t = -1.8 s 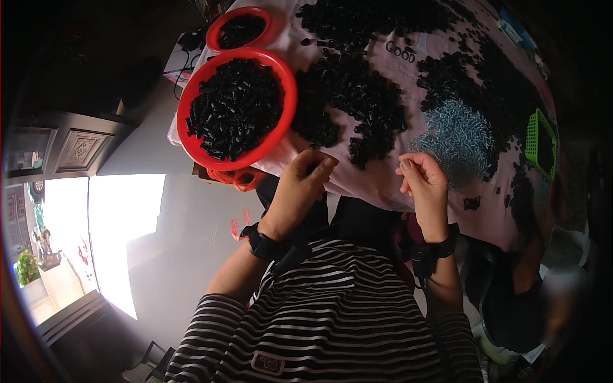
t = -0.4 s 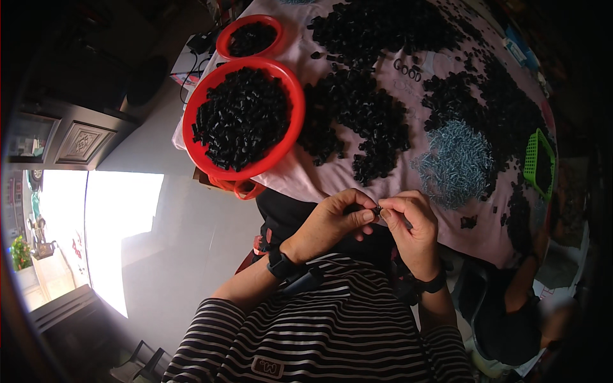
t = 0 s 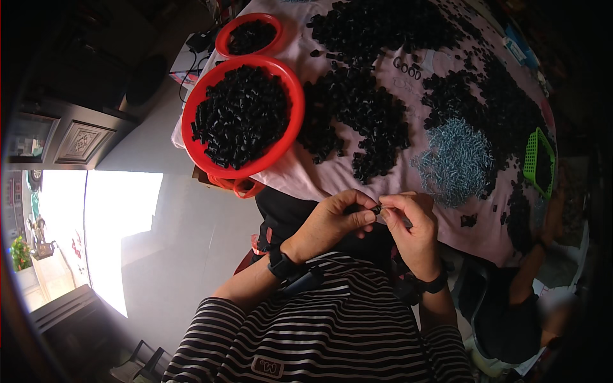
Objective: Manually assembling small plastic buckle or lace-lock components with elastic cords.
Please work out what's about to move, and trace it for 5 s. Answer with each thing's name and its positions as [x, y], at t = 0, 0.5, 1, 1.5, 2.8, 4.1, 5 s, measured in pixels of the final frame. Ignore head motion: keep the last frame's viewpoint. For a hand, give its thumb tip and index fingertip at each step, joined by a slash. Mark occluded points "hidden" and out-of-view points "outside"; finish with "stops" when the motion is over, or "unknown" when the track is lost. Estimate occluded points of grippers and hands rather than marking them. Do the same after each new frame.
black plastic cord-lock plunger: hidden hidden hidden [400, 185] [382, 209] [381, 220] hidden
left hand: [373, 214]/[375, 208] [374, 215]/[377, 207] [373, 223]/[376, 215] [372, 217]/[377, 210] [375, 219]/[377, 213] [380, 219]/[377, 229] [368, 209]/[371, 211]
right hand: [385, 211]/[383, 204] [385, 212]/[385, 204] [388, 178]/[395, 173] [400, 191]/[400, 180] [387, 213]/[385, 201] [378, 228]/[386, 216] [416, 185]/[417, 167]

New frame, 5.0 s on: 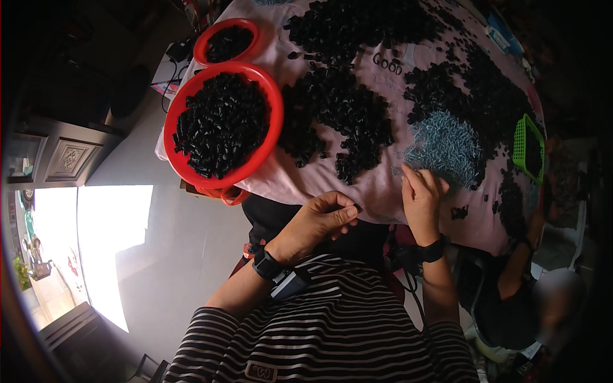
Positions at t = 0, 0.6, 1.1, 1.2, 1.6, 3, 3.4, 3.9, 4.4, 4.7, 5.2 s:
black plastic cord-lock body: [357, 208] [350, 197] hidden hidden hidden hidden hidden hidden hidden hidden hidden
black plastic cord-lock body: hidden hidden hidden hidden hidden [365, 202] [365, 202] [366, 205] [365, 205] [364, 206] [357, 212]
left hand: [354, 210]/[358, 212] [341, 192]/[358, 199] [318, 175]/[316, 169] [278, 151]/[270, 140] [295, 147]/[292, 130] [362, 208]/[369, 198] [363, 208]/[371, 195] [359, 209]/[365, 196] [363, 212]/[363, 202] [362, 213]/[362, 203] [352, 216]/[353, 206]
right hand: [403, 181]/[403, 163] [401, 175]/[400, 168] [408, 174]/[410, 166] [410, 174]/[412, 164] [410, 175]/[410, 166] [383, 201]/[383, 193] [380, 203]/[381, 197] [378, 207]/[379, 199] [375, 209]/[375, 201] [375, 206]/[374, 201] [373, 186]/[364, 169]

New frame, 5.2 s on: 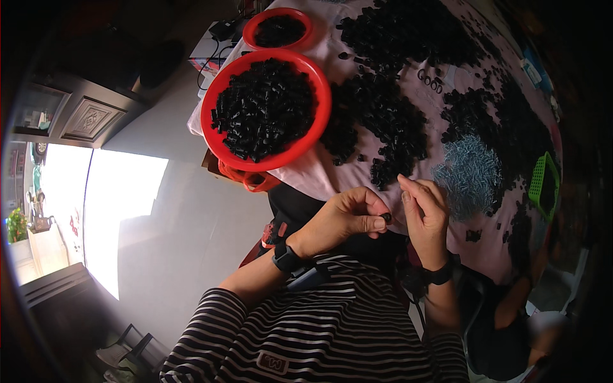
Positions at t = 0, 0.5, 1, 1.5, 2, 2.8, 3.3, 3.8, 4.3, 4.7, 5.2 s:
black plastic cord-lock body: [386, 218] [375, 231] [380, 236] [378, 229] [379, 213] [381, 217] [384, 219] [384, 221] [370, 207] hidden hidden
left hand: [381, 221]/[382, 212] [368, 234]/[371, 225] [375, 241]/[379, 231] [374, 232]/[380, 223] [376, 219]/[380, 210] [380, 223]/[379, 216] [381, 215]/[384, 217] [383, 218]/[379, 229] [367, 208]/[369, 210] [349, 194]/[354, 192] [338, 187]/[342, 186]
right hand: [403, 196]/[398, 178] [353, 185]/[348, 164] [373, 158]/[373, 153] [372, 152]/[373, 150] [392, 208]/[391, 195] [388, 219]/[387, 204] [378, 228]/[384, 205] [377, 225]/[388, 214] [372, 214]/[383, 186] [348, 146]/[345, 143] [346, 148]/[350, 149]

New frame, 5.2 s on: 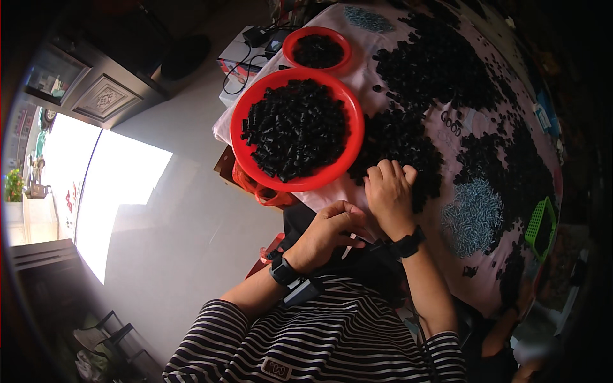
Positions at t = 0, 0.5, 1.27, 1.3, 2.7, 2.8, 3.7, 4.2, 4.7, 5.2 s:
black plastic cord-lock body: hidden hidden hidden hidden hidden hidden [366, 221] [374, 231] hidden hidden
black plastic cord-lock piece: hidden [376, 178] [387, 242] [388, 242] [400, 243] [405, 241] [405, 240] [405, 238] [407, 238] [411, 240]
left hand: [358, 215]/[361, 214] [359, 217]/[363, 215] [387, 232]/[393, 233] [387, 231]/[392, 234] [381, 237]/[392, 224] [382, 241]/[394, 225] [377, 224]/[380, 222] [386, 235]/[389, 224] [390, 250]/[383, 226] [394, 236]/[384, 235]
right hand: [369, 178]/[372, 180] [379, 185]/[382, 182] [387, 253]/[387, 244] [386, 254]/[390, 242] [395, 251]/[408, 231] [399, 249]/[412, 228] [399, 248]/[413, 229] [399, 247]/[412, 229] [403, 247]/[415, 228] [406, 246]/[417, 233]

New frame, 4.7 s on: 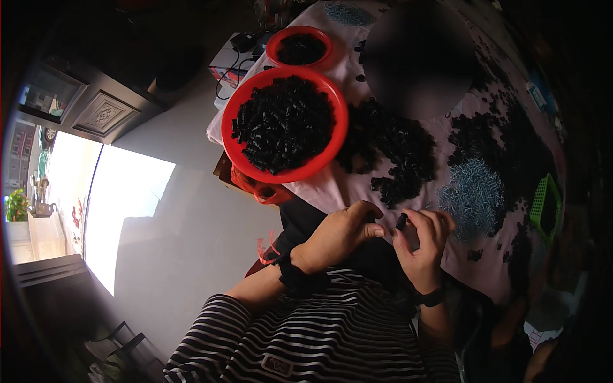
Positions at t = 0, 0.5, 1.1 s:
black plastic cord-lock piece: [401, 222] [407, 224] [361, 199]
left hand: [385, 235]/[377, 212] [388, 221]/[379, 222] [353, 187]/[363, 188]
right hand: [399, 232]/[408, 211] [402, 232]/[411, 216] [386, 229]/[393, 203]

